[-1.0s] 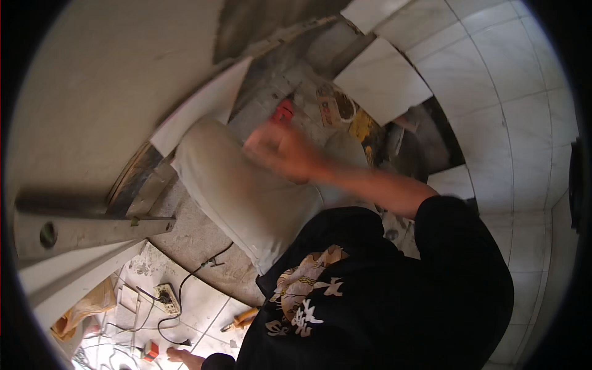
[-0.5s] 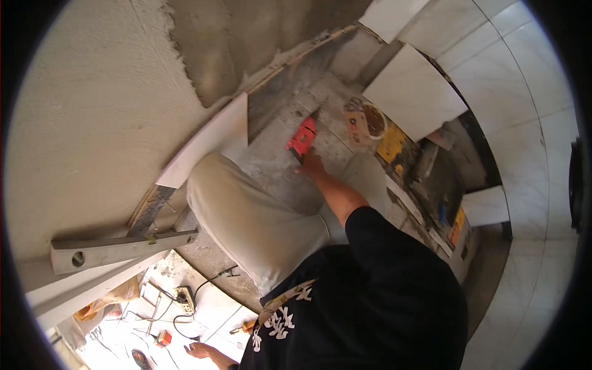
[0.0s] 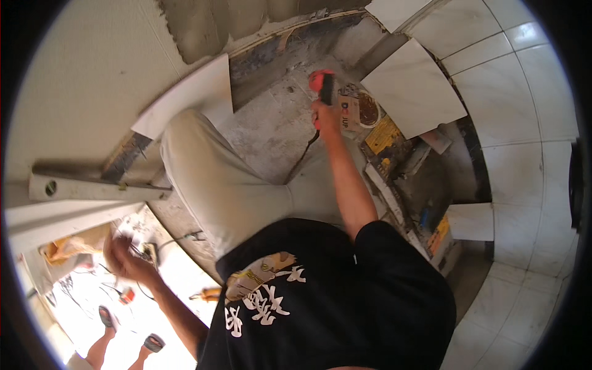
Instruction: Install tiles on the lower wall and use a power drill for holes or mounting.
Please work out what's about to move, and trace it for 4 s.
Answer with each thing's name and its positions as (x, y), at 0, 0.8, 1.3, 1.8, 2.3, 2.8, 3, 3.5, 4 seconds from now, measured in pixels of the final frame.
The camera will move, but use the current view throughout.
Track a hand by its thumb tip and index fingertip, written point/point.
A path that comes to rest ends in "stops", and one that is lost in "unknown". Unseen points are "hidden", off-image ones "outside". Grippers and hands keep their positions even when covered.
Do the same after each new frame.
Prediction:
red corded power drill: (322, 87) (454, 116) (462, 128) (464, 117) (466, 130) (459, 102) (461, 91) (474, 65) (501, 110)
white tile with a rounded cutout: (191, 96) (191, 96) (191, 96) (191, 96) (202, 107) (257, 84) (262, 84) (265, 84) (269, 116)
left hand: (120, 242)/(114, 232) (305, 156)/(307, 157) (304, 171)/(304, 160) (207, 113)/(203, 97) (184, 101)/(178, 95) (238, 65)/(229, 59) (246, 61)/(238, 57) (257, 56)/(252, 47) (194, 214)/(188, 200)
right hand: (315, 109)/(319, 106) (425, 151)/(429, 112) (430, 145)/(455, 124) (426, 147)/(443, 118) (420, 167)/(431, 137) (430, 144)/(428, 117) (429, 135)/(428, 108) (424, 99)/(441, 66) (407, 112)/(422, 66)

